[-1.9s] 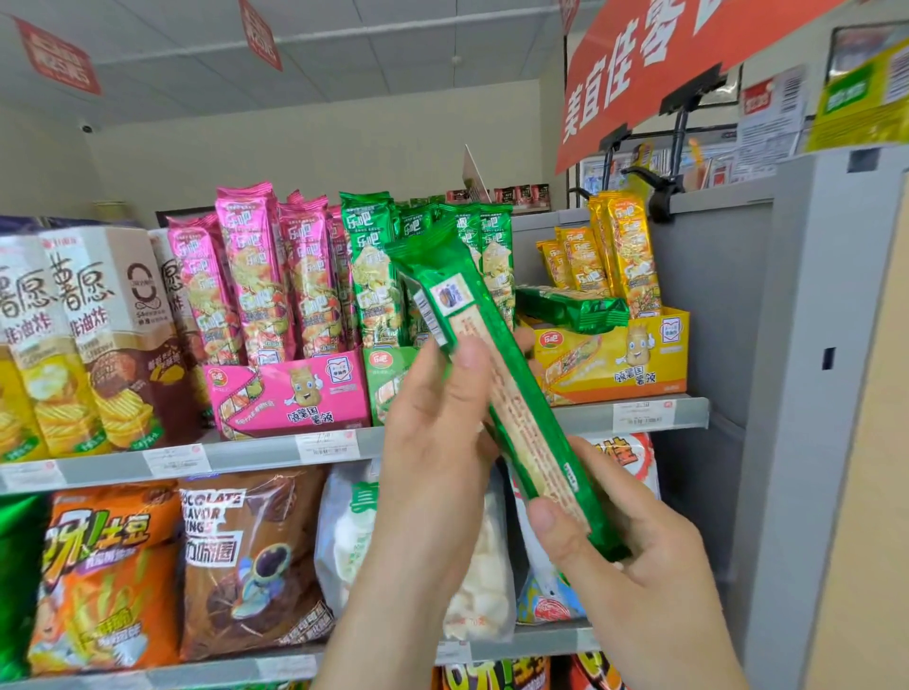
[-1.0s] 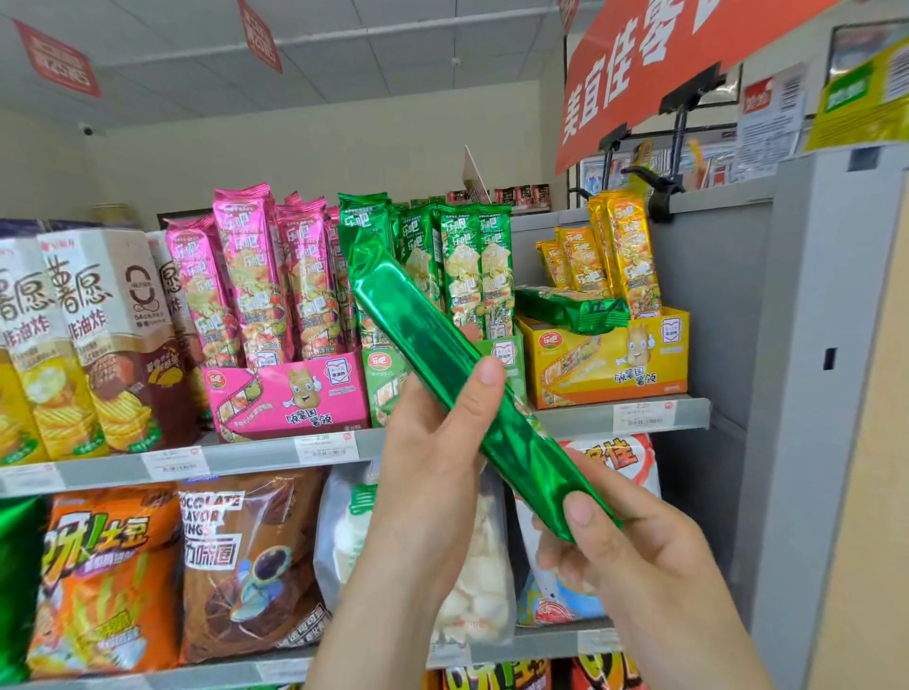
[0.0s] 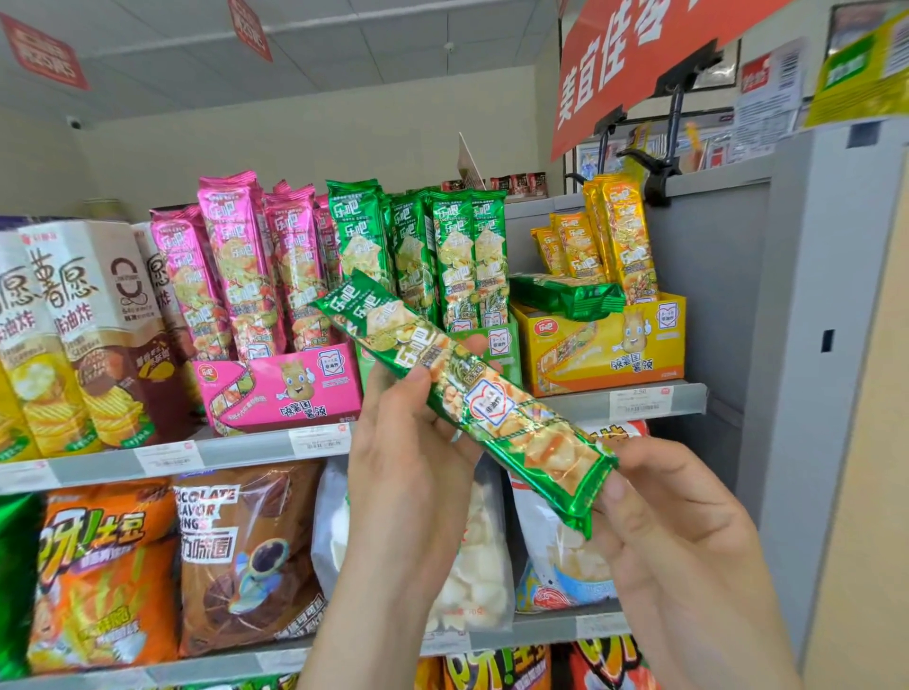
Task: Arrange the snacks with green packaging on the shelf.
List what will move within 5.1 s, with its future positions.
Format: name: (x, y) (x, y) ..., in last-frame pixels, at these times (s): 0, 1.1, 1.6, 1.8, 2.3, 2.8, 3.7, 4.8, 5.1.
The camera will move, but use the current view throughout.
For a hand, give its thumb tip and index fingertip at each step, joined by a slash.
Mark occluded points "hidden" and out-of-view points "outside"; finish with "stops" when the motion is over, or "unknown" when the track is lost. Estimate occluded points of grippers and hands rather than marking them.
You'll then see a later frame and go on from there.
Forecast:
long green snack pack: (466, 396) (487, 369) (481, 353) (481, 250) (496, 199) (492, 204) (490, 275) stops
left hand: (437, 370)/(442, 347) (511, 380)/(504, 362) (411, 201)/(394, 225) (448, 103)/(447, 96) (507, 109)/(484, 94) (488, 150)/(486, 110) (498, 229)/(484, 147) (501, 291)/(514, 205) (497, 287)/(509, 201)
right hand: (607, 523)/(604, 472) (554, 541)/(530, 439) (566, 516)/(556, 431) (542, 404)/(554, 342) (537, 277)/(540, 229) (473, 193)/(487, 152) (477, 291)/(506, 257) (484, 360)/(469, 379) (486, 376)/(471, 377)

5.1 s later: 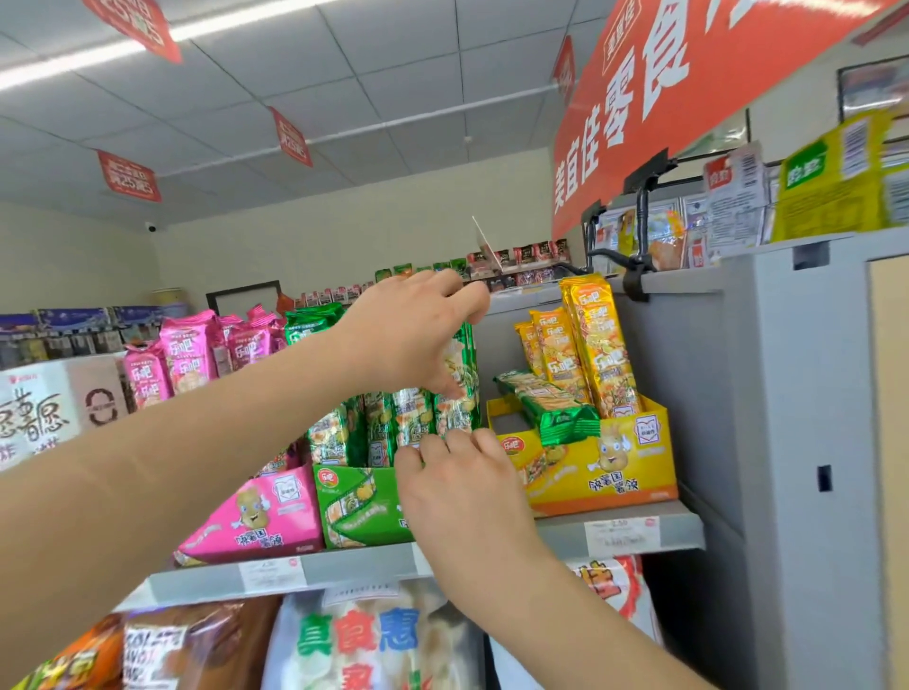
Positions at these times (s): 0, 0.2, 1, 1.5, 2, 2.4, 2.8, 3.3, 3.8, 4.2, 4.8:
long green snack pack: (456, 391) (456, 393) (442, 368) stops
long green snack pack: (548, 405) (548, 405) (538, 401) (511, 437) (500, 472) (447, 538) (445, 575) (439, 565) (447, 511) (461, 496) (407, 509)
left hand: (461, 400)/(468, 313) (459, 400)/(478, 309) (463, 396)/(482, 357) (485, 410)/(482, 398) (456, 463)/(457, 427) (342, 401)/(370, 373) unknown
right hand: (438, 509)/(426, 506) (444, 502)/(423, 499) (519, 420)/(535, 378) (496, 590)/(537, 523) outside/(507, 606) outside/(466, 674) outside/(430, 677) outside/(454, 660) outside/(462, 646) outside/(499, 584) outside/(495, 628)

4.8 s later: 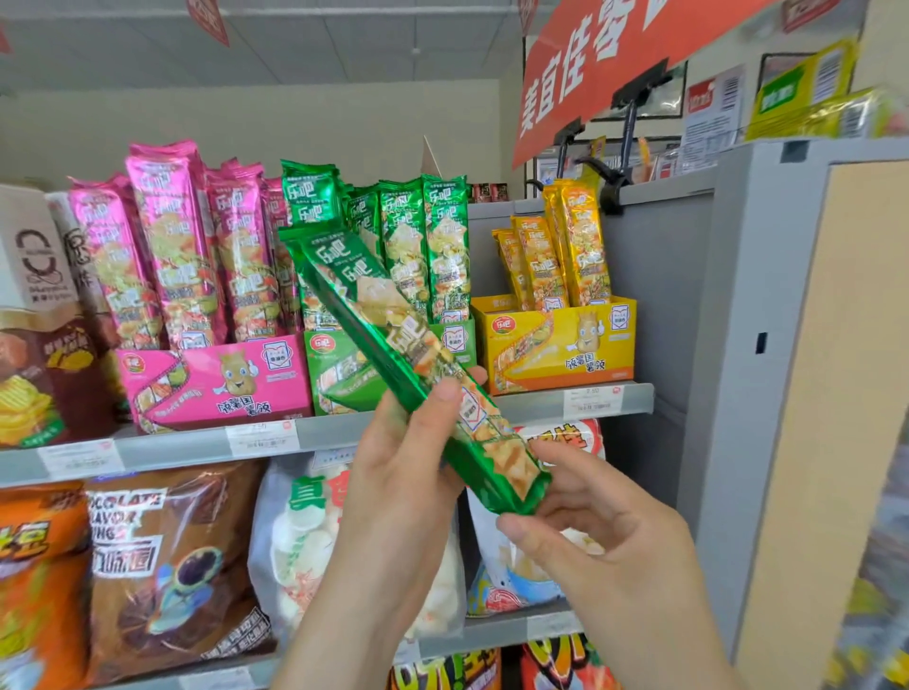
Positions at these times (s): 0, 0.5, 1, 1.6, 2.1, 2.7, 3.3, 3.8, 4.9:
long green snack pack: (416, 367) (428, 387) (478, 367) (508, 382) (584, 34) (456, 215) (448, 245) (450, 255) (454, 256)
left hand: (468, 391)/(473, 373) (471, 398)/(462, 372) (519, 467)/(520, 426) (514, 515)/(495, 408) (431, 268)/(432, 210) (447, 260)/(432, 238) (457, 218)/(457, 111) (456, 290)/(465, 140) (382, 223)/(422, 156)
right hand: (487, 529)/(524, 436) (512, 540)/(515, 474) (504, 547)/(517, 506) (483, 432)/(479, 376) (500, 146)/(525, 95) (425, 260)/(452, 246) (440, 145)/(429, 185) (438, 162)/(428, 138) (443, 215)/(445, 139)

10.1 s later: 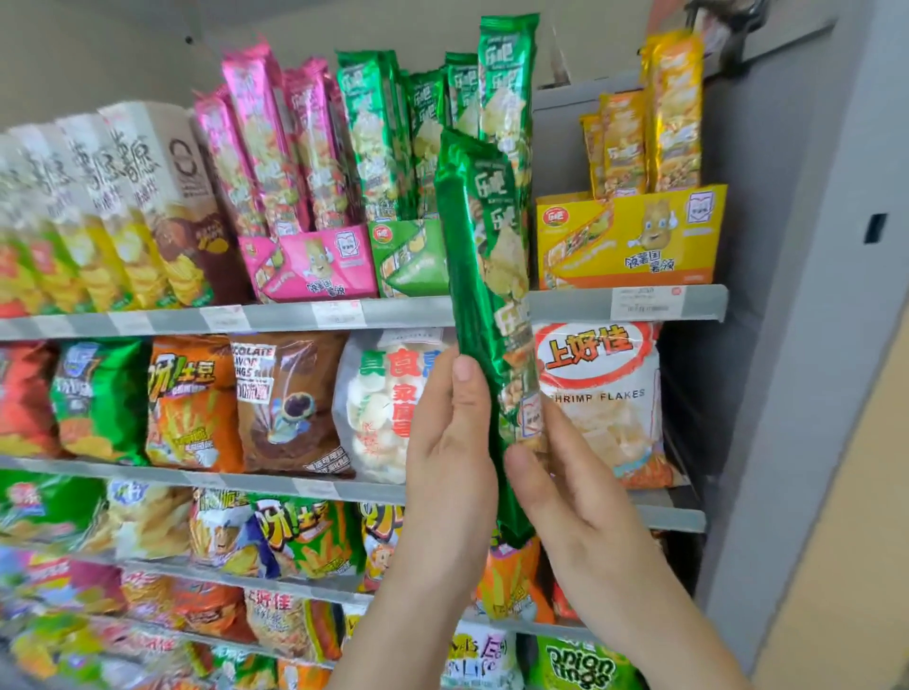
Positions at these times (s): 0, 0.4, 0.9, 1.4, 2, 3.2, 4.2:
long green snack pack: (493, 334) (424, 389) (506, 297) (579, 215) (579, 30) (486, 26) (583, 162)
long green snack pack: hidden hidden hidden hidden hidden (377, 63) (451, 264)
left hand: (471, 366)/(496, 342) (362, 218)/(410, 237) (429, 36)/(455, 32) (476, 94)/(463, 67) (477, 74)/(502, 36) outside (470, 232)/(458, 205)
right hand: (502, 449)/(495, 370) (416, 483)/(441, 428) unknown

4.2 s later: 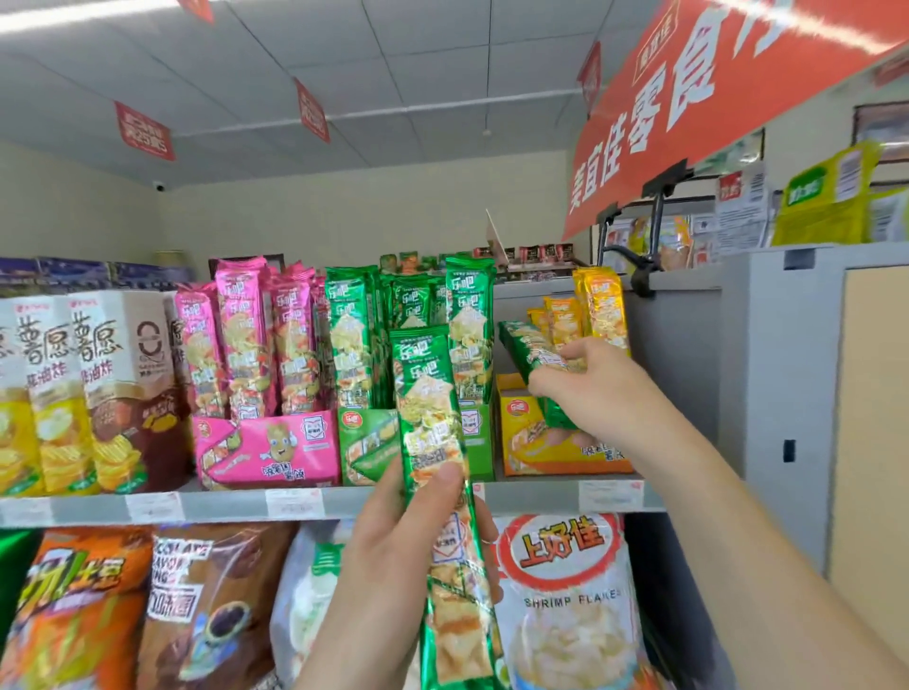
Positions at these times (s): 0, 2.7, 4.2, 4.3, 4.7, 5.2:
long green snack pack: (541, 367) (480, 393) stops
long green snack pack: (443, 505) (397, 477) (403, 486) (406, 486) (432, 521) (410, 402)
left hand: (461, 469)/(451, 446) (386, 613)/(389, 478) (397, 599)/(383, 500) (395, 607)/(398, 504) (447, 672)/(428, 528) (406, 519)/(398, 394)
right hand: (525, 378)/(548, 351) (411, 447)/(408, 404) (427, 410)/(421, 388) (437, 415)/(426, 388) (485, 374)/(439, 373) (439, 291)/(438, 261)

